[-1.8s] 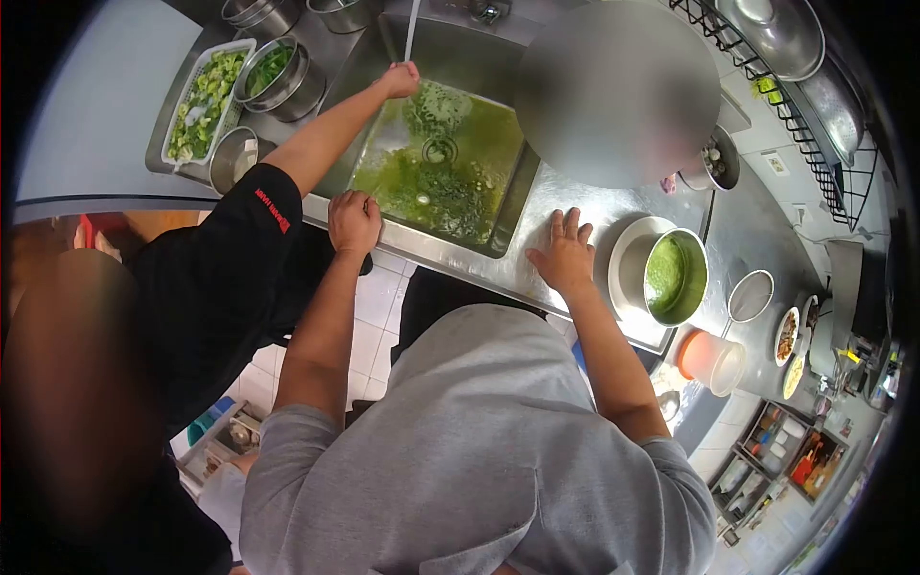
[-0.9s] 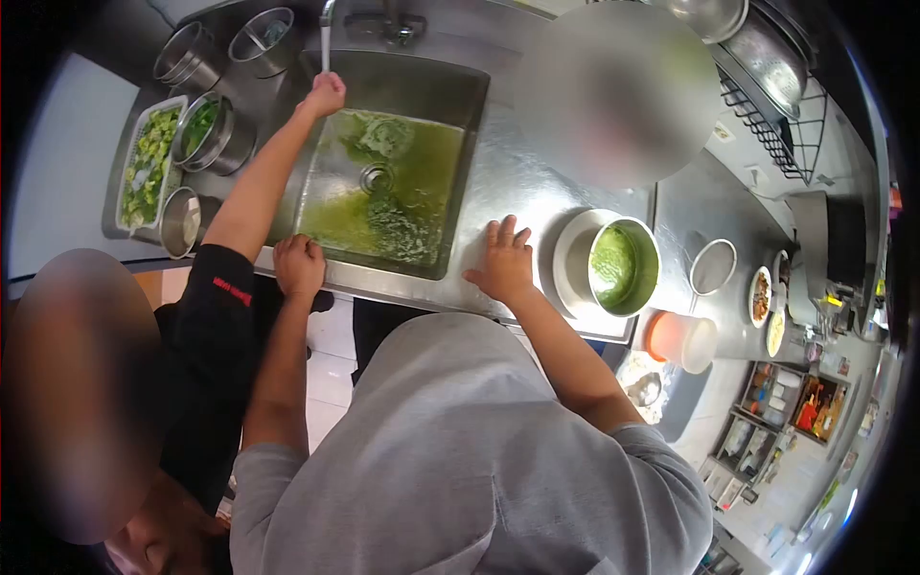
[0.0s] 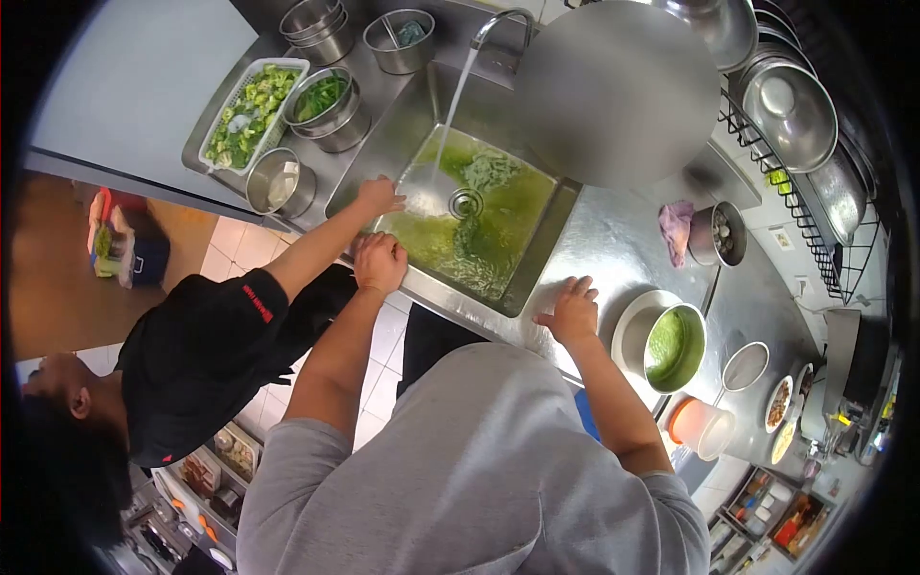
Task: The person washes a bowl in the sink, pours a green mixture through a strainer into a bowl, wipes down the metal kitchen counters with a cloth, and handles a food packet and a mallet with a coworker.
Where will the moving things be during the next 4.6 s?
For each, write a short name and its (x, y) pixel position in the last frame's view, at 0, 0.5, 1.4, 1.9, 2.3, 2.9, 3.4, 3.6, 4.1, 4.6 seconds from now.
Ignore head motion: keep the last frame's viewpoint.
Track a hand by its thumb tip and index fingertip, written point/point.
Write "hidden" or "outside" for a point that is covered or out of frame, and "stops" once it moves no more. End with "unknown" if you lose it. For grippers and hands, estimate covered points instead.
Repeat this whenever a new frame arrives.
curved metal faucet: (506, 20) (506, 20) (523, 21) (533, 40) stops
left hand: (398, 247)/(395, 248) (396, 246)/(393, 248) (509, 57)/(481, 33) (486, 90)/(500, 100) (489, 109)/(503, 117) (480, 105)/(495, 110) (486, 124)/(493, 145) (485, 142)/(489, 162) (481, 156)/(474, 171) (484, 129)/(485, 140)
right hand: (539, 322)/(578, 279) (537, 322)/(577, 279) (542, 322)/(581, 281) (545, 298)/(581, 278) (553, 289)/(585, 279) stops

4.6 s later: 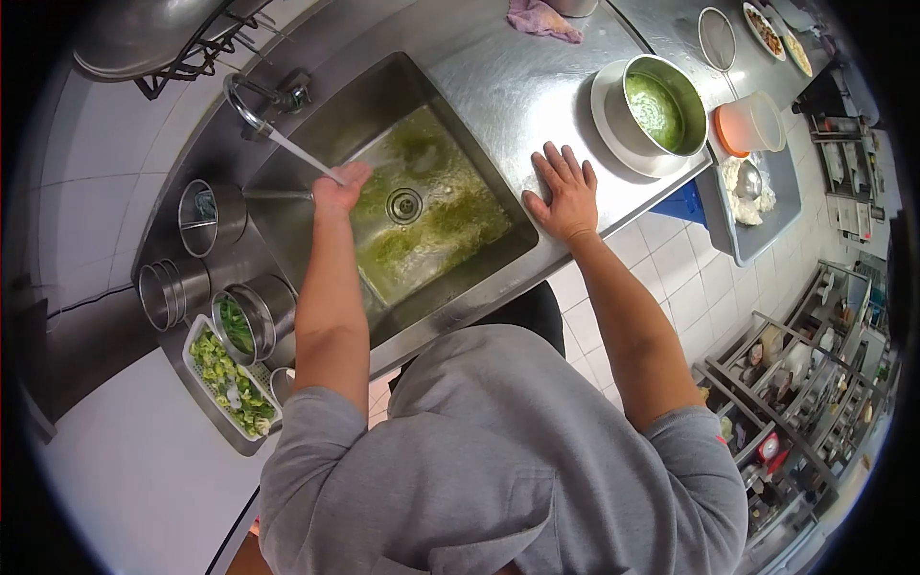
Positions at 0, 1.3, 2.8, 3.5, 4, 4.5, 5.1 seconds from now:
steel pot of green mixture: (658, 108) (658, 108) (658, 108) (658, 108) (658, 108) (658, 108) (634, 86)
translucent plastic container: (753, 125) (753, 125) (753, 125) (753, 125) (758, 118) (710, 52) (693, 38)
left hand: (332, 167)/(345, 168) (313, 164)/(323, 148) (362, 272)/(363, 268) (496, 222)/(495, 224) (625, 148)/(621, 153) (570, 99)/(569, 106) (619, 118)/(618, 115)
right hand: (530, 193)/(539, 154) (532, 193)/(542, 156) (536, 206)/(544, 168) (697, 243)/(704, 232) (775, 141)/(780, 139) (745, 83)/(746, 76) (734, 71)/(734, 62)

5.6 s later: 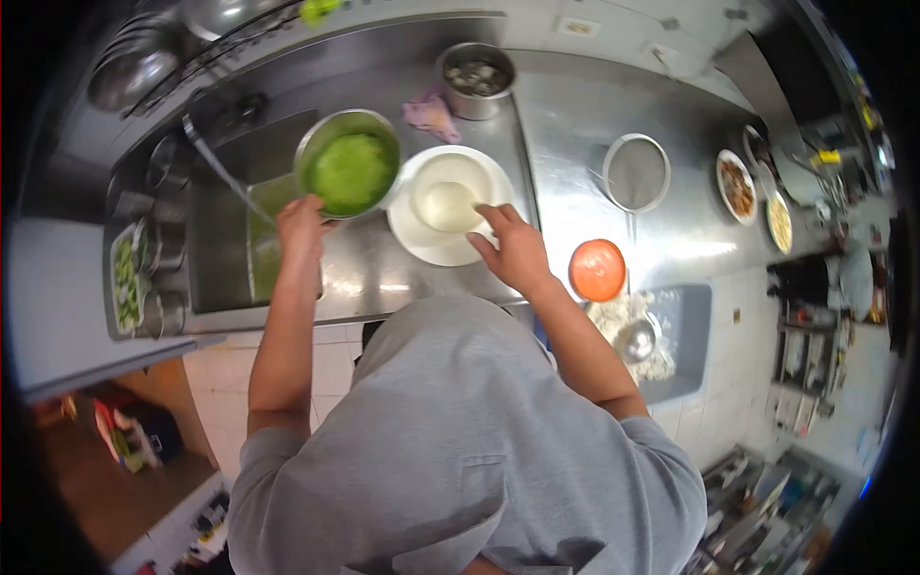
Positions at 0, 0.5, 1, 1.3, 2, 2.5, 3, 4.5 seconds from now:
steel pot of green mixture: (348, 164) (347, 143) stops
translucent plastic container: (450, 193) (443, 192) (443, 192) (417, 202) (361, 235) stops
white plate: (450, 208) (450, 208) (450, 207) (424, 217) (375, 241) stops
long-handled mesh strainer: (635, 172) (636, 176) (646, 179) (658, 182) (659, 179) (537, 149) (474, 178) (374, 475)
curved metal faucet: (201, 115) (201, 115) (201, 115) (201, 115) (201, 115) (201, 115) (219, 106) (214, 108)
left hand: (316, 197)/(321, 196) (326, 169)/(328, 168) (397, 222)/(395, 222) (374, 236)/(373, 235) (307, 240)/(313, 246) (219, 156)/(223, 157) (256, 112)/(262, 113) (374, 489)/(378, 486)
right hand: (480, 233)/(487, 210) (637, 243)/(644, 248) (625, 234)/(633, 242) (636, 231)/(650, 242) (657, 278)/(659, 288) (545, 282)/(548, 301) (448, 334)/(448, 349) (282, 329)/(285, 328)

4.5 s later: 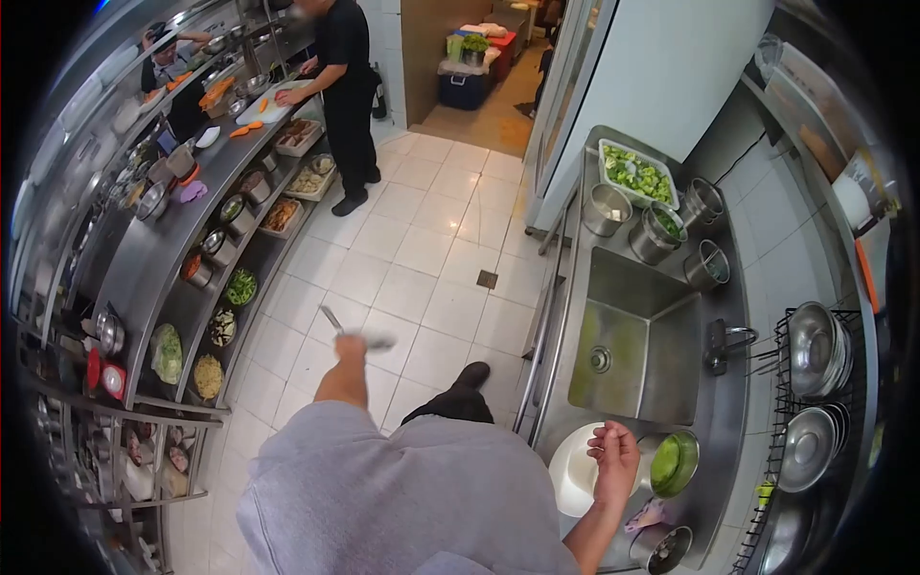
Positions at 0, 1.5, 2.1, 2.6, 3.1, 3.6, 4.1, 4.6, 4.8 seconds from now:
long-handled mesh strainer: (374, 342) (340, 378) (266, 438) (283, 362) (304, 314) (275, 423) (316, 349) (376, 342) (451, 346)
left hand: (360, 333)/(358, 337) (332, 360)/(331, 361) (254, 434)/(255, 437) (273, 356)/(275, 357) (294, 319)/(296, 318) (261, 422)/(261, 425) (306, 344)/(308, 349) (355, 332)/(356, 339) (409, 332)/(412, 334)
right hand: (613, 431)/(607, 426) (469, 373)/(471, 363) (216, 367)/(208, 358) (437, 440)/(446, 438) (408, 415)/(421, 424) (399, 415)/(415, 423) (399, 404)/(411, 397) (436, 459)/(444, 458) (493, 465)/(505, 456)

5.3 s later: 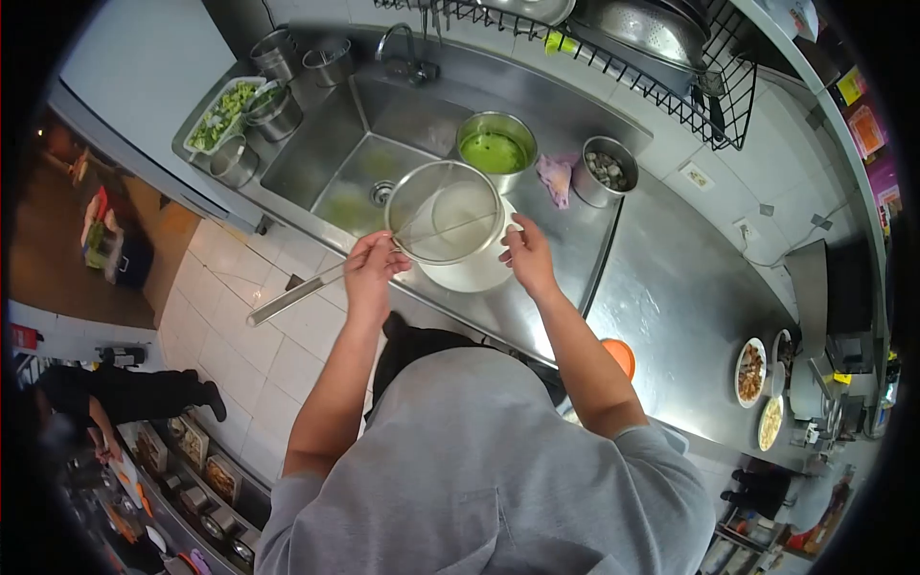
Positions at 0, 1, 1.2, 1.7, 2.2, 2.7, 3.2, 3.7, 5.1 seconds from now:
steel pot of green mixture: (496, 148) (544, 120) (549, 133) (538, 148) (533, 145) (531, 144) (528, 145) stops
long-handled mesh strainer: (444, 213) (466, 200) (467, 200) (466, 203) stops
left hand: (380, 241)/(386, 236) (419, 217)/(411, 216) stops
right hand: (508, 228)/(513, 217) (583, 130)/(588, 130) (594, 140)/(600, 141) (589, 148)/(597, 154) (585, 144)/(594, 148) (583, 143)/(592, 147) (582, 142)/(590, 147) stops

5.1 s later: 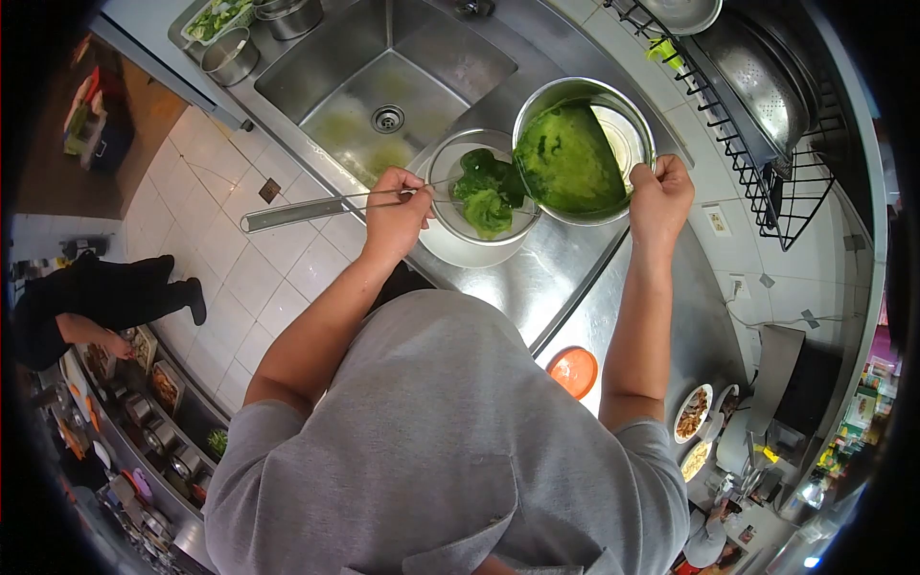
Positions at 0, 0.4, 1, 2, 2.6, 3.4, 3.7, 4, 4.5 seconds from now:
long-handled mesh strainer: (484, 187) (484, 187) (484, 187) (468, 198) (481, 189) stops
left hand: (429, 186)/(420, 186) (430, 188)/(420, 186) (429, 187)/(419, 184) (418, 201)/(402, 195) (416, 215)/(399, 185) (402, 195)/(402, 190) (407, 202)/(396, 185) (406, 221)/(387, 191) (362, 212)/(354, 191)

